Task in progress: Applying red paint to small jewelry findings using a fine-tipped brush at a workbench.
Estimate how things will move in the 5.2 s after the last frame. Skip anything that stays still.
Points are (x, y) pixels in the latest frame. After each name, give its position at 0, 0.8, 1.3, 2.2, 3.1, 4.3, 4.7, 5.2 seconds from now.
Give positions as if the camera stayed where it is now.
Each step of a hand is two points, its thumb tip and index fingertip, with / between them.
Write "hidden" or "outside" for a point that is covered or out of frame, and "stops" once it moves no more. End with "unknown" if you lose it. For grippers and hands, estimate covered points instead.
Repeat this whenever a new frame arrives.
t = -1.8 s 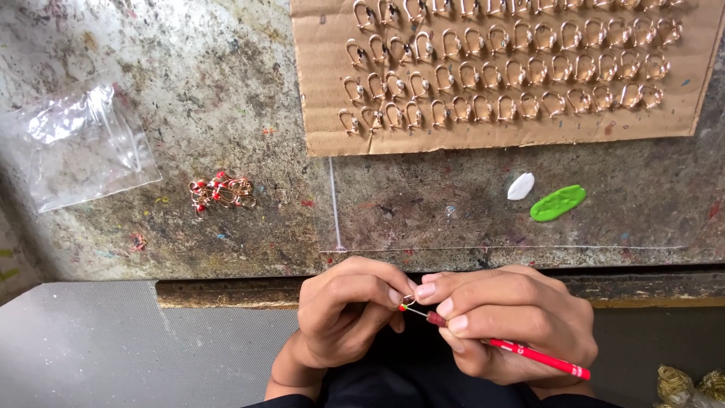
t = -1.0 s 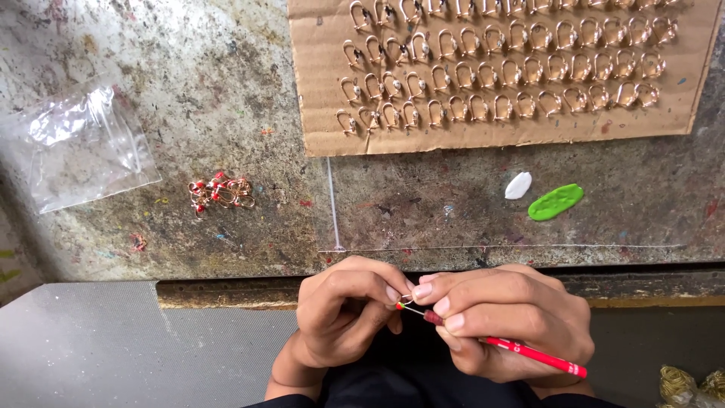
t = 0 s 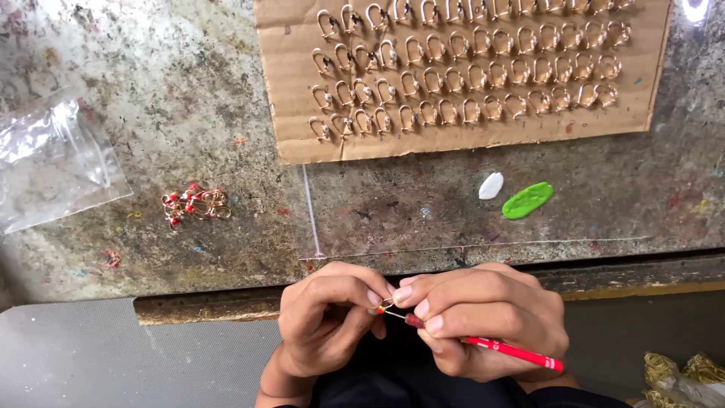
red fine-tipped paint brush: (478, 341) (481, 343) (475, 342) (478, 342) (479, 341) (568, 365) outside outside
small gold earring finding with red ornament: (383, 306) (382, 307) (383, 308) (383, 307) (384, 307) (388, 314) (394, 308) (399, 318)
left hand: (373, 298)/(372, 300) (373, 301)/(372, 301) (373, 301)/(373, 299) (373, 299)/(372, 300) (375, 296)/(373, 300) (389, 316)/(379, 317) (392, 311)/(377, 302) (389, 312)/(386, 316)
right hand: (430, 332)/(432, 327) (430, 340)/(436, 331) (424, 330)/(433, 329) (426, 337)/(433, 329) (428, 335)/(436, 328) (521, 347)/(531, 343) outside outside

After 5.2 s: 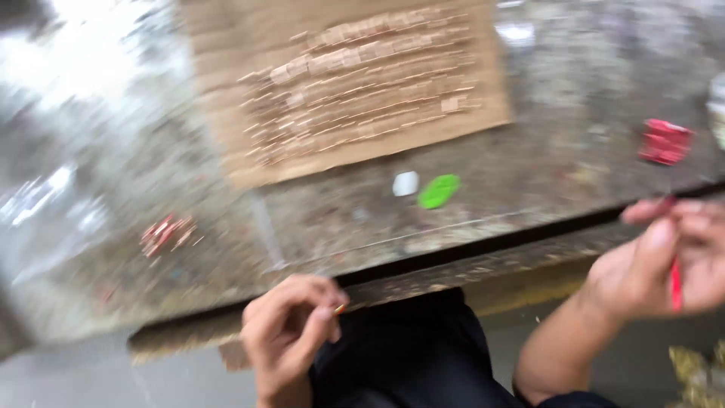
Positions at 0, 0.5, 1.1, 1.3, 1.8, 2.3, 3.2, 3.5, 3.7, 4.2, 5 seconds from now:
red fine-tipped paint brush: (674, 256) (385, 320) (379, 309) (376, 309) (373, 309) (373, 310) (370, 310) stops
small gold earring finding with red ornament: (340, 307) (311, 305) (308, 296) stops
left hand: (329, 303)/(330, 308) (301, 296)/(306, 301) (298, 289)/(302, 293) stops
right hand: (669, 227)/(689, 224) (334, 311)/(347, 311) (338, 301)/(344, 307) (336, 306)/(341, 306) (334, 310)/(335, 305) (333, 311)/(336, 306) (332, 316)/(334, 305) (331, 314)/(335, 305) stops

